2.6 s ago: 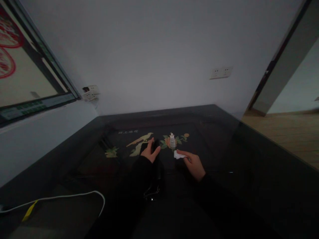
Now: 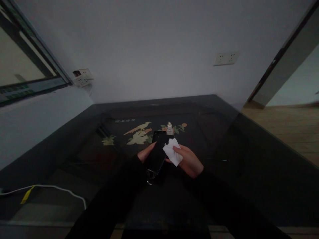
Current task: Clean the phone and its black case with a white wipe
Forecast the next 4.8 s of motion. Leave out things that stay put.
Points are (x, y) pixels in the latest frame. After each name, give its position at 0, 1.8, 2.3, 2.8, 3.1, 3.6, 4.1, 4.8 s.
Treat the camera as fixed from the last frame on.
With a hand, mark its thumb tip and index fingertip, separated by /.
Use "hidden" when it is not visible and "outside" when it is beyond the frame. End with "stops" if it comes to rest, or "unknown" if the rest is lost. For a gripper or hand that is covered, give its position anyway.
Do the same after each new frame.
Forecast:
white wipe: (173, 152) (160, 151) (161, 151) (157, 156) (163, 147) (166, 144) (163, 150) (150, 175)
right hand: (171, 147)/(168, 146) (167, 157)/(158, 150) (167, 159)/(158, 151) (164, 163)/(154, 156) (169, 156)/(159, 148) (171, 153)/(162, 146) (168, 158)/(160, 151) (157, 182)/(146, 173)

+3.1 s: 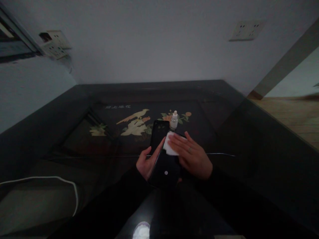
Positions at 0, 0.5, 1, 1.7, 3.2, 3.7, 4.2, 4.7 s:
white wipe: (171, 144) (174, 140) (171, 147) (154, 182) (162, 186) (159, 187) (159, 181) (164, 170)
dark blue smartphone: (167, 162) (165, 159) (162, 158) (165, 154) (161, 153) stops
left hand: (151, 146)/(164, 139) (151, 145)/(162, 138) (148, 143)/(160, 137) (149, 143)/(162, 138) (146, 143)/(158, 136) stops
right hand: (179, 156)/(166, 146) (181, 152)/(170, 142) (179, 159)/(168, 149) (164, 193)/(149, 180) (173, 203)/(159, 183) (169, 201)/(156, 184) (170, 192)/(157, 178) (172, 183)/(160, 169)

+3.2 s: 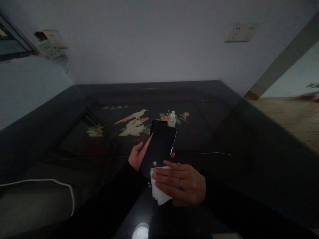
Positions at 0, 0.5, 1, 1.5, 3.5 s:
white wipe: (160, 186) (157, 187) (157, 182) (162, 170) (167, 147)
dark blue smartphone: (159, 153) (160, 152) (159, 151) (160, 151) (165, 167)
left hand: (144, 143)/(156, 136) (145, 142)/(156, 135) (145, 143)/(156, 135) (145, 144)/(156, 136) (156, 147)/(167, 147)
right hand: (171, 203)/(157, 183) (167, 201)/(154, 184) (168, 192)/(155, 179) (170, 183)/(158, 169) (172, 159)/(162, 150)

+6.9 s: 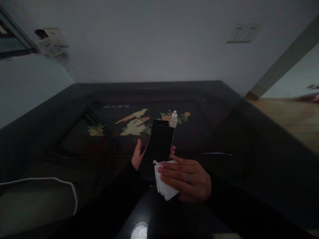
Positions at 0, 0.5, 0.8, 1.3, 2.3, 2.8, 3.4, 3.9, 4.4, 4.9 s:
white wipe: (165, 181) (166, 167) (165, 164) (156, 187) (182, 143) (186, 139) (183, 154) (158, 180) (153, 186) (154, 165)
dark blue smartphone: (158, 152) (160, 153) (162, 153) (167, 153) (162, 151) (160, 151) (154, 150) (155, 154) (167, 157) (167, 157)
left hand: (143, 140)/(168, 142) (145, 139)/(162, 137) (146, 141)/(163, 137) (151, 142)/(163, 137) unknown
right hand: (177, 193)/(162, 176) (175, 179)/(162, 166) (175, 174)/(162, 163) (166, 194)/(151, 182) (184, 140)/(178, 140) (191, 143)/(182, 136) (192, 152)/(181, 153) (170, 186)/(155, 174) (164, 189)/(151, 180) (163, 177)/(153, 164)

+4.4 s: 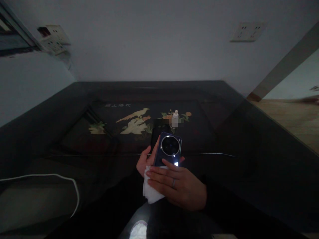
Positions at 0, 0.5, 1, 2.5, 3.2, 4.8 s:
white wipe: (153, 185) (153, 165) (157, 155) (157, 164) (153, 192) (153, 175)
dark blue smartphone: (167, 157) (166, 157) (165, 166) (166, 159) (162, 153) (166, 153)
left hand: (153, 146)/(164, 139) (149, 145)/(160, 138) (146, 146)/(161, 140) (145, 141)/(161, 136) (137, 136)/(157, 131) (142, 138)/(160, 134)
right hand: (163, 189)/(150, 180) (162, 177)/(152, 164) (166, 165)/(156, 154) (166, 176)/(154, 166) (163, 203)/(150, 190) (164, 184)/(151, 173)

